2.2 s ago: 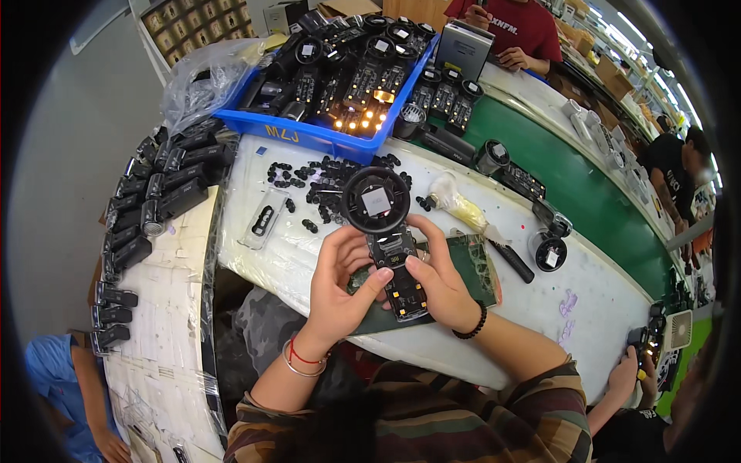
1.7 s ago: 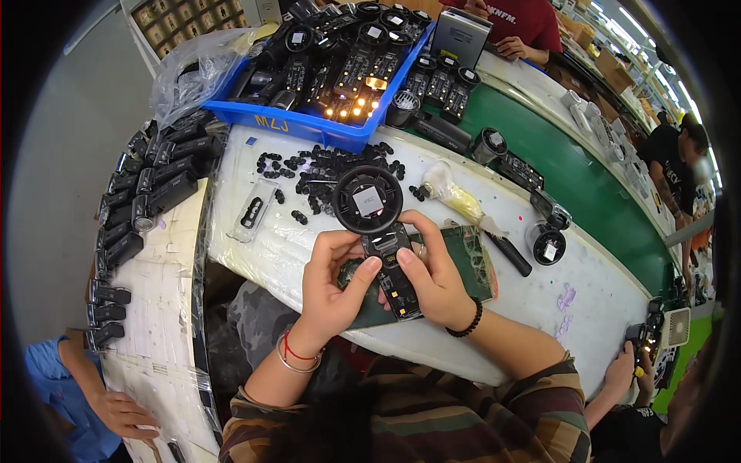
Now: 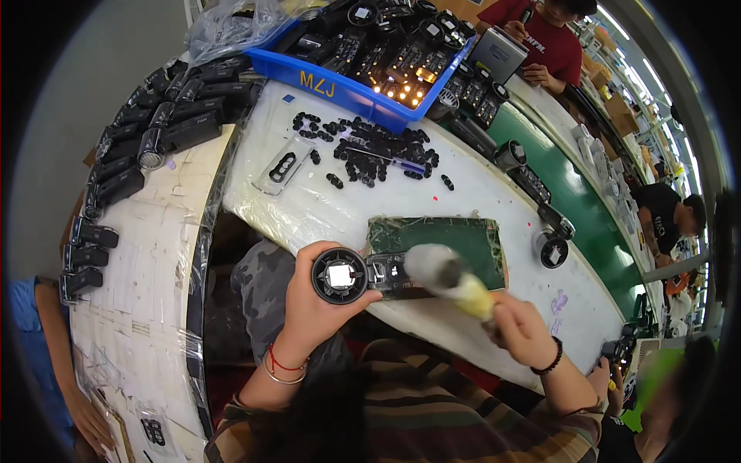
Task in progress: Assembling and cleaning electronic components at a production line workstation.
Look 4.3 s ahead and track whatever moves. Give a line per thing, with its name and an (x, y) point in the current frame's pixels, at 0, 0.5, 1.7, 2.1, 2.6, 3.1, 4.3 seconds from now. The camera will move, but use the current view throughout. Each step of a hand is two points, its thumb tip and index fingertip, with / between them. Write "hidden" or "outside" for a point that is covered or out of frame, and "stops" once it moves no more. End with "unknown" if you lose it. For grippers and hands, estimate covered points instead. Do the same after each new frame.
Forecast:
black handheld fan: (376, 274) (378, 271) (427, 227) (428, 230) (196, 174) (91, 258) (112, 188)
tape-wrapped hammer: (465, 294) (487, 266) (493, 207) stops
left hand: (377, 292)/(335, 246) (373, 292)/(332, 245) (418, 237)/(411, 152) (421, 237)/(387, 163) (176, 147)/(155, 170) (110, 267)/(98, 243) (390, 257)/(389, 223)
right hand: (493, 305)/(477, 309) (504, 279)/(491, 280) (434, 261)/(421, 225) (437, 259)/(424, 222) (440, 250)/(426, 220) (443, 248)/(427, 240) (445, 204)/(437, 195)

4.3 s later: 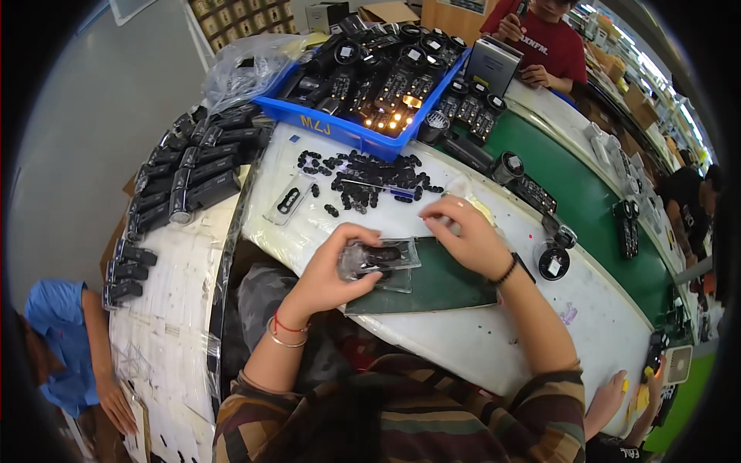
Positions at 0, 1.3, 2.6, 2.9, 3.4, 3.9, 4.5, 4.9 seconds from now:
tape-wrapped hammer: (478, 215) (478, 215) (478, 215) (478, 215) (478, 215) (478, 215) (478, 215) (495, 224)
black handheld fan: hidden hidden (409, 64) (393, 59) (408, 248) (395, 277) (397, 282) (400, 280)
clear plastic cover: (382, 278) (404, 294) (399, 289) (398, 290) hidden hidden hidden hidden
clear plastic cover: (381, 255) (340, 227) stops
left hand: (376, 275)/(372, 245) (397, 309)/(407, 273) (423, 65)/(407, 39) (408, 68)/(399, 39) (397, 282)/(349, 184) (356, 254)/(366, 248) (365, 262)/(370, 256) (365, 262)/(367, 259)
right hand: (432, 224)/(425, 216) (427, 301)/(427, 292) (413, 308)/(418, 283) (410, 310)/(412, 285) (427, 291)/(444, 220) (416, 303)/(403, 260) (415, 313)/(405, 262) (513, 259)/(518, 241)

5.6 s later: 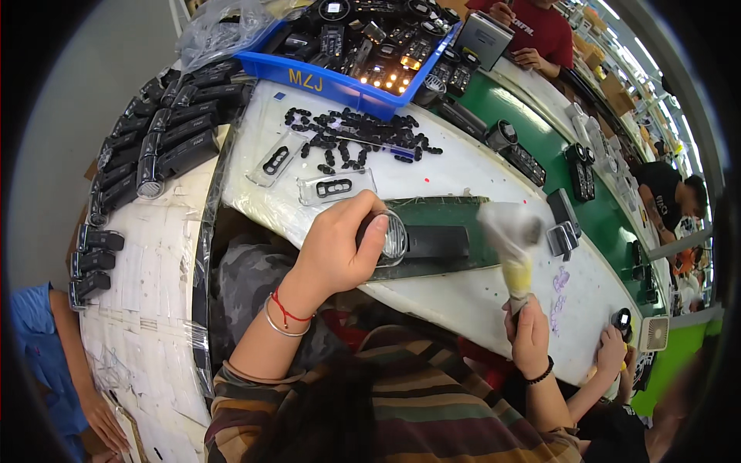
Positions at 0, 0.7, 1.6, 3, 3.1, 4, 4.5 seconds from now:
tape-wrapped hammer: (516, 274) (478, 294) (504, 213) (496, 177) stops
black handheld fan: (415, 242) (413, 244) (414, 241) (433, 183) (409, 187) (175, 192) (171, 192)
black handheld fan: (563, 225) (563, 225) (563, 225) (563, 225) (563, 225) (545, 215) (538, 209)
left hand: (384, 219)/(378, 218) (384, 220)/(378, 219) (389, 229)/(379, 216) (444, 244)/(408, 160) (420, 241)/(382, 167) (206, 194)/(172, 183) (230, 160)/(198, 136)
right hand: (518, 301)/(501, 311) (490, 317)/(491, 323) (517, 242)/(520, 242) (442, 207)/(449, 163) (433, 224)/(428, 176) (534, 227)/(551, 188) (526, 246)/(535, 187)

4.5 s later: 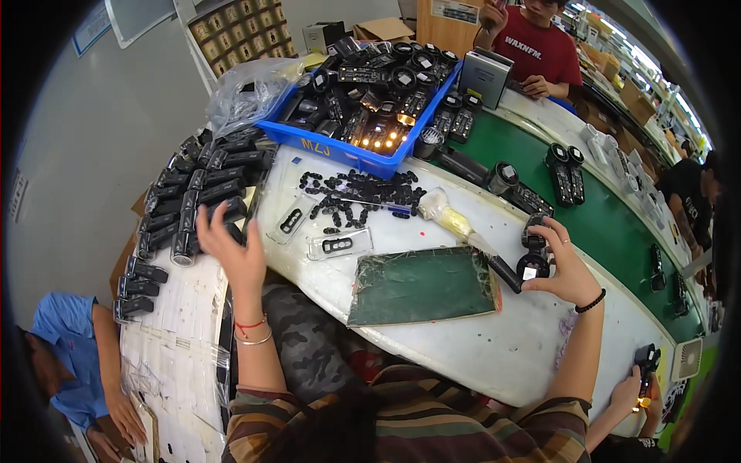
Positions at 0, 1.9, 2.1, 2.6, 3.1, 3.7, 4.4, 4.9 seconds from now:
black handheld fan: hidden (491, 238) (493, 237) (485, 240) (486, 239) (467, 241) (397, 286) (393, 282)
clear plastic cover: (339, 244) (339, 244) (325, 241) (419, 295) (423, 294) (420, 287) hidden hidden
small black button strip: hidden hidden hidden (357, 227) (395, 293) (416, 285) hidden hidden
left hand: (250, 222)/(223, 203) (324, 263)/(313, 234) (316, 265)/(306, 242) (358, 244)/(362, 226) (411, 294)/(413, 286) (400, 299)/(408, 284) (369, 262)/(378, 258) (361, 254)/(374, 260)
right hand: (526, 290)/(532, 229) (473, 272)/(473, 244) (491, 261)/(477, 244) (496, 257)/(471, 251) (496, 253)/(472, 251) (457, 279)/(470, 231) (404, 310)/(392, 264) (394, 314)/(389, 264)

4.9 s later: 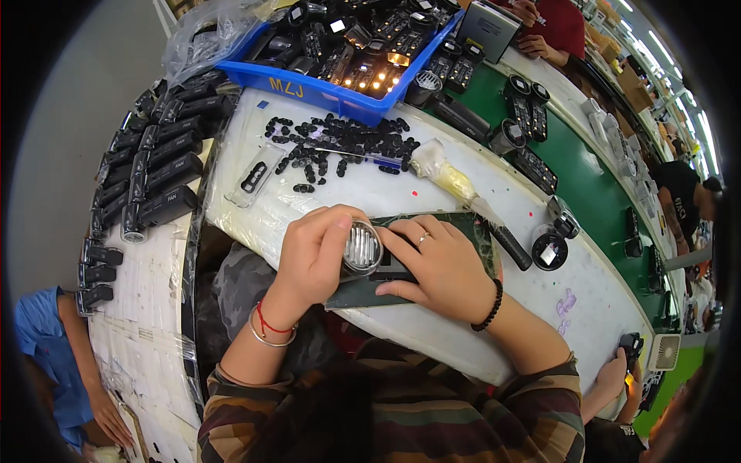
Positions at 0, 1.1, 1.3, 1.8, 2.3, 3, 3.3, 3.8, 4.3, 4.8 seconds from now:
tape-wrapped hammer: (463, 192) (463, 192) (461, 189) (468, 296) (435, 274) (437, 289) (465, 271) (472, 271) (439, 198) (443, 200)
black handheld fan: (384, 253) (382, 262) (374, 249) (379, 248) (371, 245) (369, 249) (373, 246) (369, 255) (360, 244) (388, 189)
left hand: (346, 219)/(361, 226) (343, 243)/(357, 235) (321, 231)/(334, 225) (324, 230)/(330, 226) (327, 232)/(329, 226) (330, 239)/(327, 229) (329, 237)/(326, 228) (323, 239)/(324, 231) (305, 236)/(313, 220) (314, 200)/(350, 172)
right hand: (384, 291)/(379, 231) (402, 269)/(401, 216) (459, 211)/(470, 177) (485, 308)/(474, 291) (459, 283)/(447, 302) (464, 304)/(458, 324) (485, 290)/(477, 311) (490, 282)/(480, 302) (438, 223)/(455, 203) (398, 254)/(407, 192)

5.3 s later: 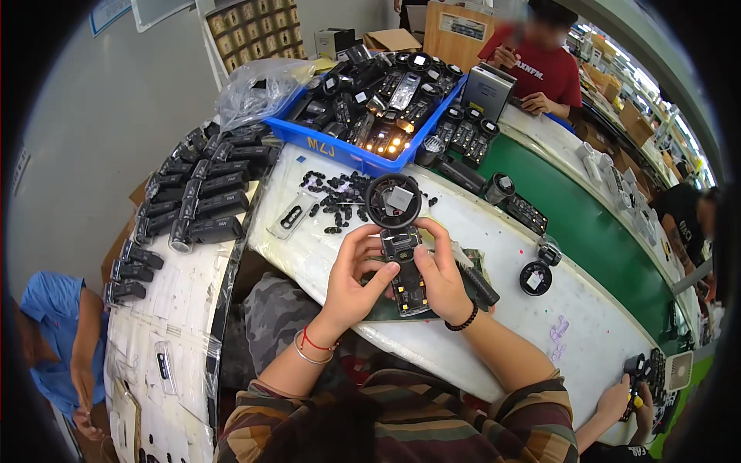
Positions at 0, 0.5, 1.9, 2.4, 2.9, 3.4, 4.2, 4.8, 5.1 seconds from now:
black handheld fan: (401, 241) (379, 266) (375, 278) (302, 268) (188, 257) stops
clear plastic cover: (163, 367) (163, 367) (163, 367) (163, 367) (163, 367) (159, 357) (294, 268) (361, 281) (417, 277)
small black button strip: hidden hidden hidden hidden hidden hidden hidden (399, 202) (467, 247)
left hand: (394, 265)/(379, 225) (382, 276)/(360, 251) (383, 300)/(359, 267) (322, 312)/(279, 270) (222, 262)/(188, 248) (167, 359)/(147, 343) (302, 283)/(271, 249) (369, 304)/(344, 269) (418, 300)/(405, 268)
right hand: (414, 248)/(411, 219) (395, 273)/(392, 241) (387, 277)/(383, 252) (373, 314)/(363, 283) (377, 307)/(373, 305) (401, 277)/(399, 277) (388, 228)/(382, 222) (405, 208)/(398, 199) (471, 246)/(472, 238)

